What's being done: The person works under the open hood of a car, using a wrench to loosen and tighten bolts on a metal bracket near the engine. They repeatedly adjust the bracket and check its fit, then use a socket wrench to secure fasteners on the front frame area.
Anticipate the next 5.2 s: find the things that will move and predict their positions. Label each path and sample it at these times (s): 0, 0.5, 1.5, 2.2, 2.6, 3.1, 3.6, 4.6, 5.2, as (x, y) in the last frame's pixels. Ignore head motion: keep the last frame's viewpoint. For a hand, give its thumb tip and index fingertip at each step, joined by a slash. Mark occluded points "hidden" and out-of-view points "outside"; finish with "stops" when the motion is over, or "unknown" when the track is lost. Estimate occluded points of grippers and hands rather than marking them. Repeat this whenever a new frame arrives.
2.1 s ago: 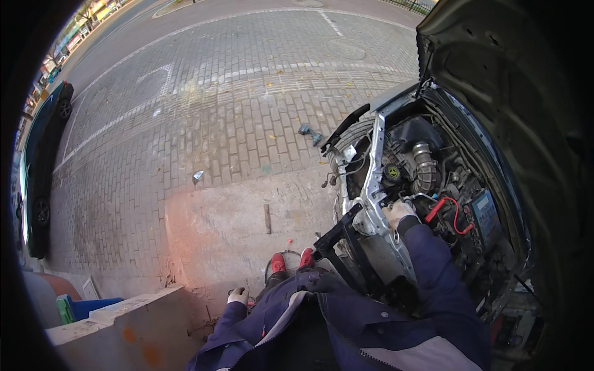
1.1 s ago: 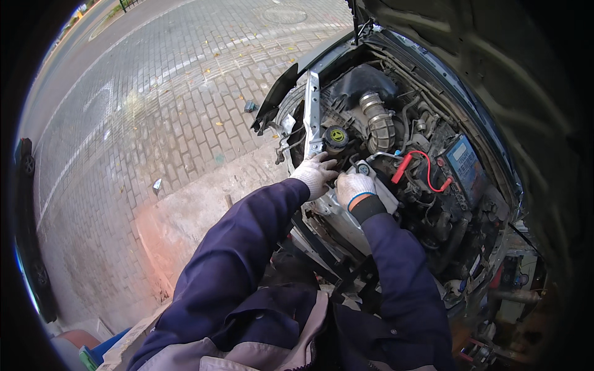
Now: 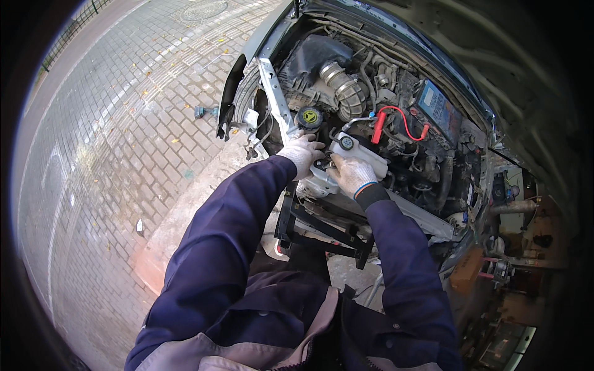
left hand: (307, 175)/(321, 156) (306, 174)/(321, 156) (307, 177)/(322, 158) (317, 171)/(323, 157) (321, 170)/(323, 155) (321, 172)/(325, 158) (319, 172)/(324, 158) (313, 171)/(320, 156) (305, 171)/(319, 156)
right hand: (328, 170)/(336, 165) (323, 166)/(334, 166) (326, 165)/(330, 162) (317, 167)/(329, 163) (324, 164)/(329, 158) (322, 165)/(329, 160) (321, 166)/(330, 162) (314, 166)/(320, 164) (328, 193)/(332, 180)

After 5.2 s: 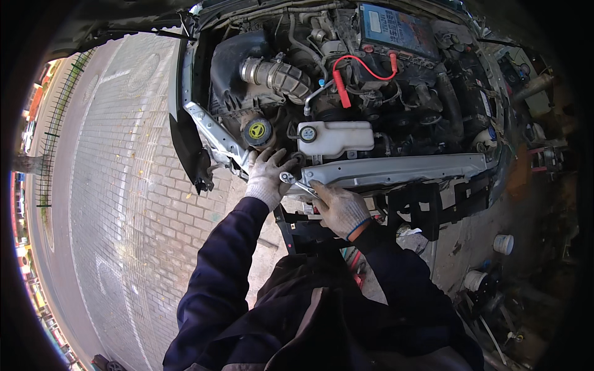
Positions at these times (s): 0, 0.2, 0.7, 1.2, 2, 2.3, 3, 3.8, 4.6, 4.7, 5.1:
chrome ratchet wrench: (300, 185) (298, 178) (289, 194) (286, 198) (274, 183) (290, 183) (269, 177) (297, 183) (292, 186) (303, 184) (297, 185)
left hand: (288, 182)/(294, 159) (285, 184)/(291, 162) (281, 183)/(284, 165) (289, 185)/(291, 161) (291, 171)/(308, 148) (295, 164)/(311, 147) (289, 162)/(310, 147) (290, 176)/(308, 154) (293, 180)/(310, 159) stops
right hand: (314, 200)/(313, 181) (321, 187)/(321, 169) (302, 216)/(304, 195) (281, 225)/(300, 205) (262, 207)/(283, 196) (289, 202)/(304, 192) (252, 205)/(273, 192) (302, 201)/(314, 193) (295, 199)/(307, 184) (312, 194)/(320, 183) (299, 197)/(308, 192)

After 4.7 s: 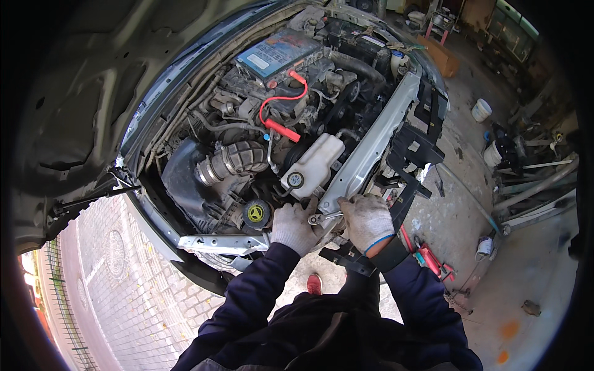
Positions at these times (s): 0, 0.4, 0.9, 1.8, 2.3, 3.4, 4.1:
left hand: (318, 224)/(312, 198) (320, 224)/(314, 199) (320, 225)/(313, 198) (323, 224)/(315, 197) (322, 224)/(315, 199) (323, 220)/(312, 215) (324, 222)/(314, 216)
right hand: (340, 217)/(338, 204) (333, 229)/(336, 220) (340, 220)/(341, 211) (339, 226)/(339, 218) (330, 224)/(330, 214) (318, 218)/(316, 210) (320, 221)/(323, 210)

